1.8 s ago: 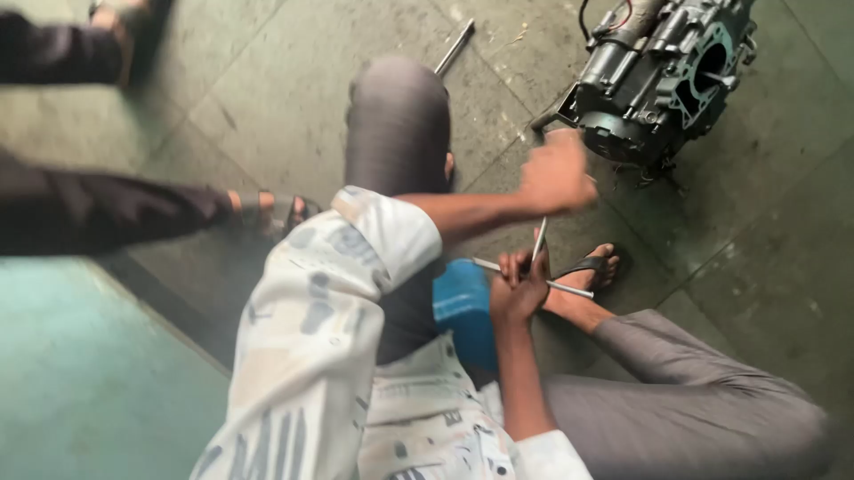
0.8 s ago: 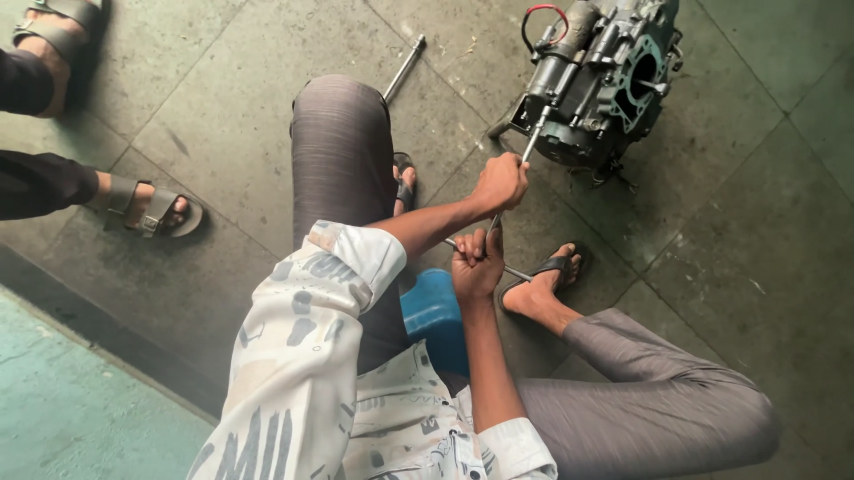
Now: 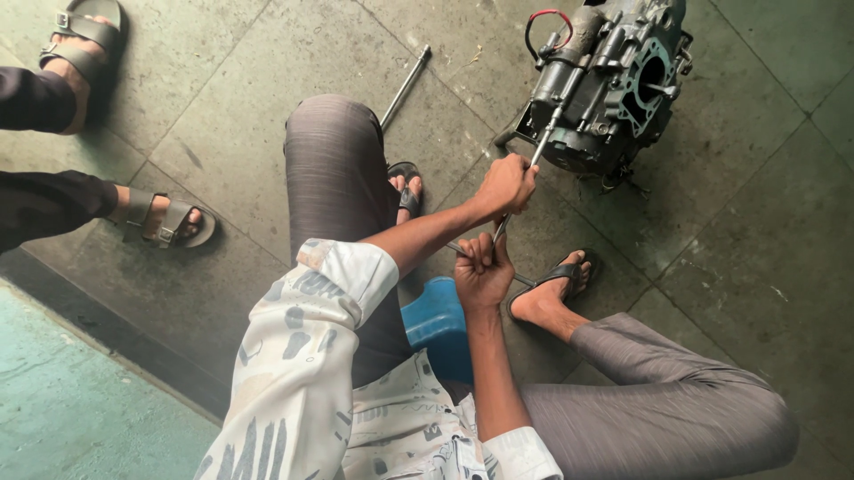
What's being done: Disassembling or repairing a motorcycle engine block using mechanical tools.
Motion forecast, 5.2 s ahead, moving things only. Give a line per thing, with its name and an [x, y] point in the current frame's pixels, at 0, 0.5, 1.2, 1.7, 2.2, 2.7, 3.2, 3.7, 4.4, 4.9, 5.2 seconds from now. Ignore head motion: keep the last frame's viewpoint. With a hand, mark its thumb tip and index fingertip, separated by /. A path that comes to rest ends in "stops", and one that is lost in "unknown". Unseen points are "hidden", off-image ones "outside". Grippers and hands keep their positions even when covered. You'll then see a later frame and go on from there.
steel T-handle socket wrench: [524, 183] [526, 185] [531, 180] [531, 176] [531, 176] [529, 176] [535, 177] [543, 177] [547, 180] [560, 179] [562, 194]
left hand: [535, 164]/[531, 181] [538, 162]/[528, 186] [539, 310]/[549, 283] [521, 284]/[529, 280] [524, 286]/[529, 278] [519, 291]/[525, 277] [532, 306]/[550, 274] [547, 282]/[579, 268] [562, 267]/[525, 268] [564, 259]/[542, 266] [579, 270]/[559, 263]
right hand: [504, 234]/[496, 218] [504, 230]/[496, 206] [502, 226]/[496, 212] [502, 225]/[496, 212] [500, 225]/[494, 213] [520, 242]/[496, 217] [518, 223]/[517, 193] [505, 225]/[509, 207] [523, 246]/[519, 241] [552, 251]/[539, 256] [562, 265]/[549, 254]

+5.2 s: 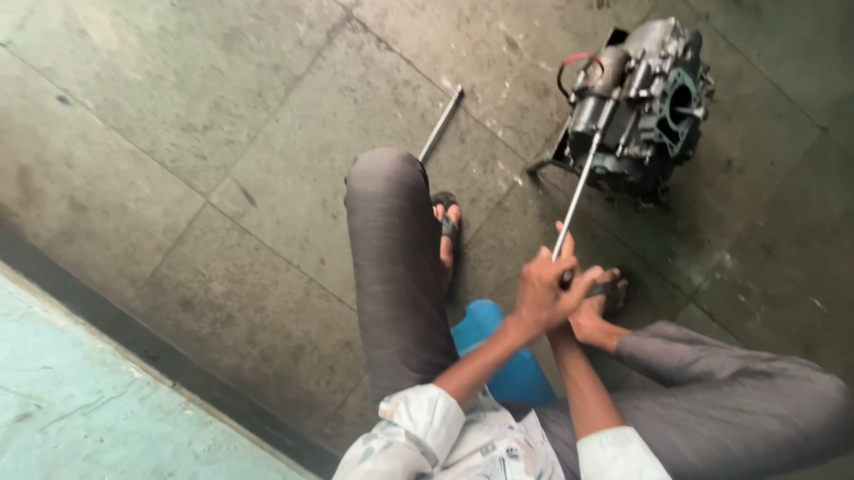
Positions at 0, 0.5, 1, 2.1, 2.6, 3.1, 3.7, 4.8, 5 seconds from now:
steel T-handle socket wrench: [572, 208] [576, 199] [566, 192] [577, 183] [565, 183] [557, 184] [548, 237] [536, 236] [547, 231]
left hand: [597, 275]/[577, 270] [594, 277]/[569, 278] [573, 261]/[551, 275] [544, 215]/[519, 235] unknown
right hand: [577, 277]/[564, 267] [560, 247]/[555, 220] [545, 273]/[549, 255] [558, 249]/[566, 225] unknown

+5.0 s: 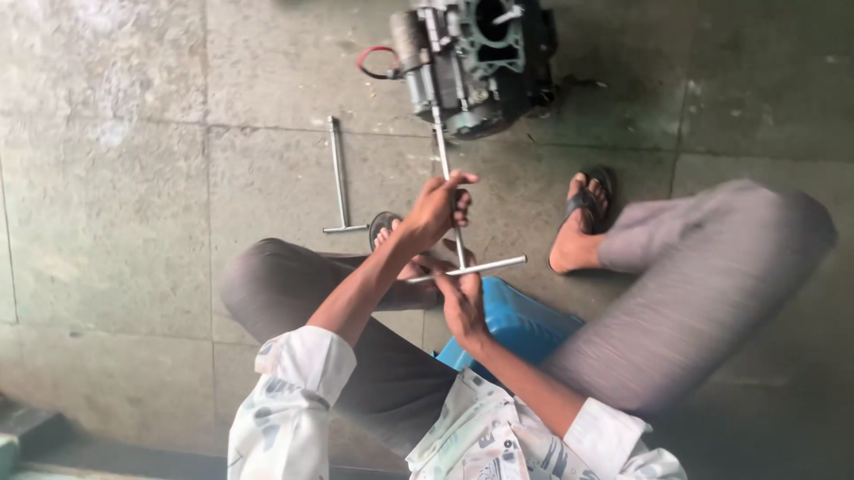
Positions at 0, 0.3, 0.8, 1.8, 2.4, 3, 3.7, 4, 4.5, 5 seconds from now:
left hand: [456, 171]/[474, 181] [459, 186]/[472, 192] [462, 183]/[478, 193] [457, 181]/[472, 193] [459, 187]/[473, 194] [451, 180]/[465, 181] [448, 166]/[468, 170] [448, 166]/[471, 170] [446, 162]/[470, 166] [447, 156]/[470, 159]
right hand: [436, 265]/[434, 245] [468, 258]/[460, 234] [461, 271]/[480, 243] [485, 287]/[477, 252] [463, 277]/[457, 247] [474, 276]/[485, 257] [458, 289]/[465, 269] [422, 310]/[430, 266] [430, 308]/[436, 262] [472, 273]/[485, 237]

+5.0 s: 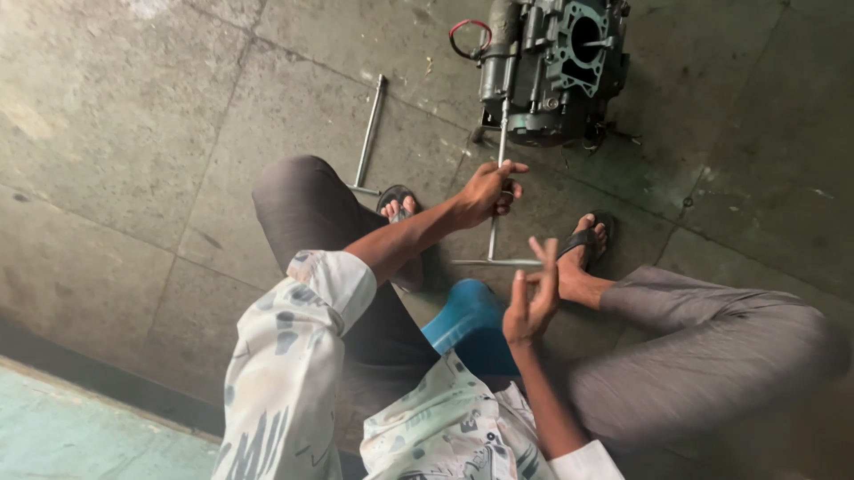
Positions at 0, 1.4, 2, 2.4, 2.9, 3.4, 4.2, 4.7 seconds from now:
steel T-handle socket wrench: [499, 181] [509, 186] [509, 188] [509, 185] [508, 188] [510, 187] [516, 172] [513, 179]
left hand: [506, 161]/[525, 171] [515, 161]/[534, 174] [516, 167]/[530, 175] [516, 166]/[529, 173] [515, 166]/[528, 174] [516, 164]/[529, 172] [518, 170]/[531, 178] [524, 162]/[541, 167]
right hand: [513, 275]/[537, 245] [510, 258]/[504, 246] [511, 254]/[501, 240] [511, 255]/[500, 242] [512, 253]/[498, 239] [514, 250]/[499, 238] [526, 275]/[521, 274] [482, 292]/[489, 258]

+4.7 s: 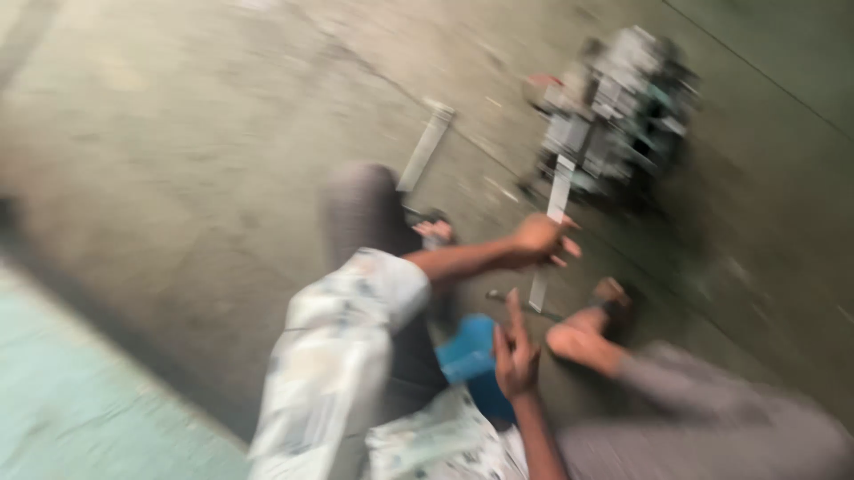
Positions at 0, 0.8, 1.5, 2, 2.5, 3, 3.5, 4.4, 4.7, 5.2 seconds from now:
steel T-handle socket wrench: [551, 232] [558, 220] [550, 233] [549, 226] [543, 229] [535, 229] [526, 204] [515, 220] [525, 222] [558, 230]
small dark bolt: hidden hidden hidden hidden hidden [583, 174] [568, 140] [551, 295] [549, 293] [558, 294]
left hand: [567, 219]/[580, 228] [571, 194]/[583, 209] [563, 199]/[576, 210] [561, 199]/[573, 212] [552, 205]/[567, 219] [537, 205]/[546, 218] [530, 182]/[538, 188] [522, 199]/[525, 206] [533, 201]/[538, 210] [565, 211]/[568, 219]
right hand: [501, 328]/[515, 298] [490, 313]/[497, 299] [499, 328]/[502, 320] [488, 323]/[488, 298] [609, 248]/[607, 245] [581, 179]/[588, 174] [567, 144]/[571, 147] [547, 293]/[554, 295] [542, 296]/[549, 299] [510, 331]/[513, 293]

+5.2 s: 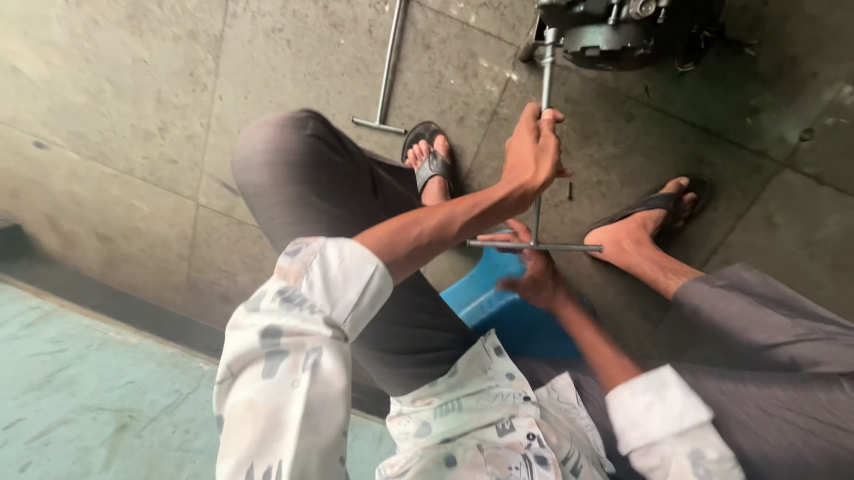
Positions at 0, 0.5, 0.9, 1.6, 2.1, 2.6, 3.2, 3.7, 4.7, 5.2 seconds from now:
steel T-handle socket wrench: [543, 139] [542, 128] [542, 124] [530, 122] [525, 112] [524, 110] [539, 103] [522, 115] [518, 104] [496, 108]
left hand: [548, 112]/[556, 119] [547, 95]/[556, 98] [547, 93]/[555, 99] [539, 85]/[549, 86] [609, 210]/[590, 181] [599, 210]/[576, 221] [544, 108]/[538, 116] [528, 86]/[556, 126] [519, 81]/[547, 113] [496, 76]/[527, 110]
right hand: [497, 280]/[498, 227] [542, 214]/[516, 189] [535, 209]/[511, 186] [518, 189]/[502, 179] [515, 180]/[500, 167] [519, 172]/[522, 158] [532, 219]/[584, 190] [467, 242]/[467, 207] [544, 222]/[572, 175] [603, 74]/[575, 61]

